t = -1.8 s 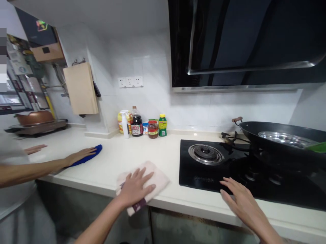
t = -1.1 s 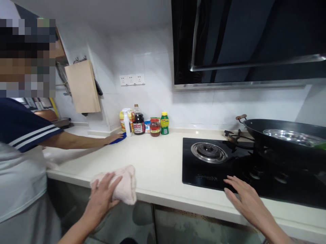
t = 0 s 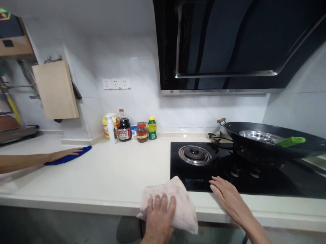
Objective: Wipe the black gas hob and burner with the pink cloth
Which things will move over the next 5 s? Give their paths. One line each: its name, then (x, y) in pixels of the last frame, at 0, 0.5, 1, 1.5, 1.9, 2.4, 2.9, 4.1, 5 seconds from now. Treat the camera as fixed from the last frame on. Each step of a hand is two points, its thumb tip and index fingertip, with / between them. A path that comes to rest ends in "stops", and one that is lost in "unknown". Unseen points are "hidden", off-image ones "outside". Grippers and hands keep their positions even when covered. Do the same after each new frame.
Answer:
pink cloth with purple patch: (169, 205) (199, 198) (205, 209) (172, 202) (240, 205) (282, 211) (207, 181) (201, 165) (215, 170)
left hand: (173, 220)/(173, 196) (213, 213)/(212, 198) (163, 185)/(166, 178) (157, 182)/(157, 176) (158, 182)/(157, 176) (159, 183)/(158, 177) (159, 183)/(158, 177) (159, 184)/(160, 178) (158, 185)/(159, 180)
right hand: (212, 188)/(209, 183) (216, 210)/(209, 195) (186, 219)/(184, 195) (160, 218)/(159, 204) (236, 223)/(227, 199) (281, 226)/(259, 195) (213, 180)/(206, 171) (190, 164)/(193, 160) (205, 167)/(207, 163)

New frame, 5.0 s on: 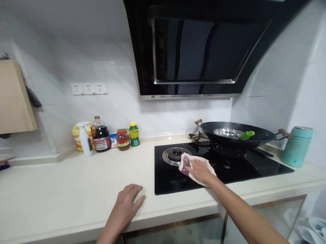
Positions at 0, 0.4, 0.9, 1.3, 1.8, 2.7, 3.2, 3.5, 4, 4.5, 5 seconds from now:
pink cloth with purple patch: (197, 169) (174, 179) (200, 174) (224, 188) (252, 181) (159, 208) (245, 193) (237, 194) (224, 197) (160, 208) (154, 216)
left hand: (142, 196)/(143, 190) (143, 194)/(143, 189) (142, 194)/(142, 188) (142, 195)/(143, 189) (142, 196)/(143, 189) (141, 192)/(143, 189) (142, 191)/(143, 189) (142, 193)/(143, 189) (143, 194)/(144, 190) (148, 215)/(150, 197) (161, 234)/(161, 205)
right hand: (188, 168)/(189, 164) (164, 186)/(165, 172) (193, 174)/(191, 167) (220, 190)/(216, 178) (239, 178)/(241, 174) (152, 236)/(149, 204) (243, 210)/(237, 188) unknown

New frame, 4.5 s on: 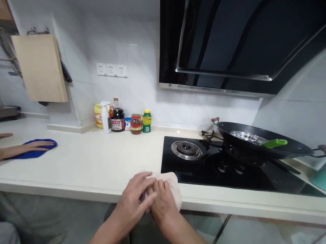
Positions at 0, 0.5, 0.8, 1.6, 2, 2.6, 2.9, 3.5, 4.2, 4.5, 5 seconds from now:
pink cloth with purple patch: (163, 191) (156, 196) (180, 195) (111, 192) (81, 189) (139, 197) (124, 175) (156, 160) (126, 159) (140, 145) (158, 144)
left hand: (152, 194)/(156, 179) (161, 212)/(164, 188) (187, 204)/(188, 191) (108, 206)/(117, 185) (77, 206)/(85, 180) (148, 200)/(148, 179) (131, 170)/(129, 160) (165, 158)/(160, 152) (133, 156)/(129, 150) (147, 142)/(141, 139) (165, 141)/(161, 139)
right hand: (148, 198)/(146, 187) (208, 181)/(206, 174) (210, 183)/(208, 177) (211, 185)/(209, 178) (211, 185)/(209, 177) (211, 186)/(209, 177) (211, 188)/(209, 178) (211, 186)/(210, 178) (210, 190)/(209, 179) (210, 187)/(208, 178) (210, 183)/(208, 177)

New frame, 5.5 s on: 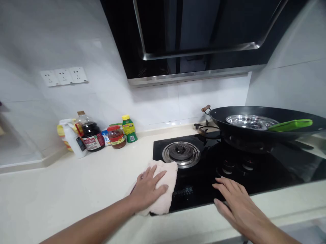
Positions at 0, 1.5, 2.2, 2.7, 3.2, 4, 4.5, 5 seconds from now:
pink cloth with purple patch: (158, 186) (200, 182) (158, 157) (165, 142) (162, 144) (197, 207) (225, 223) outside
left hand: (167, 185)/(164, 172) (220, 189)/(211, 169) (163, 152)/(159, 146) (170, 145)/(169, 139) (168, 146)/(166, 140) (224, 213)/(208, 185) outside/(243, 213) outside/(152, 224)
right hand: (216, 199)/(212, 188) (223, 192)/(219, 181) (222, 200)/(217, 191) unknown

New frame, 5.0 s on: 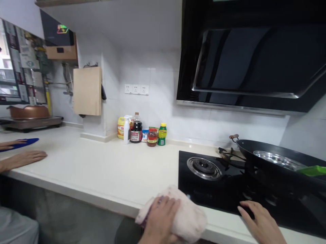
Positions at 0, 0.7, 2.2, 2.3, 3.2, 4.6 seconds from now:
pink cloth with purple patch: (174, 215) (90, 190) (216, 221) (203, 221) (245, 231) (221, 202)
left hand: (183, 242)/(180, 203) (87, 206)/(96, 188) (200, 227)/(208, 216) (186, 204)/(191, 196) (172, 188)/(171, 184) (173, 191)/(173, 186)

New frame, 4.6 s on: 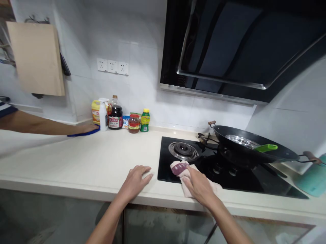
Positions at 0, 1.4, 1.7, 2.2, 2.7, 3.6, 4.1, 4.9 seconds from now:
pink cloth with purple patch: (195, 180) (185, 165) (166, 164) (182, 166) (214, 180) (203, 178) (250, 189) (165, 185)
left hand: (151, 176)/(152, 171) (152, 177)/(152, 172) (151, 176)/(151, 174) (150, 174)/(149, 173) (153, 174)/(150, 171) (152, 172)/(149, 171) (152, 172)/(150, 171) (151, 169)/(149, 170)
right hand: (186, 179)/(185, 168) (175, 161)/(178, 159) (157, 162)/(158, 158) (176, 165)/(176, 159) (206, 174)/(209, 167) (198, 175)/(199, 167) (243, 183)/(246, 178) (154, 189)/(159, 177)

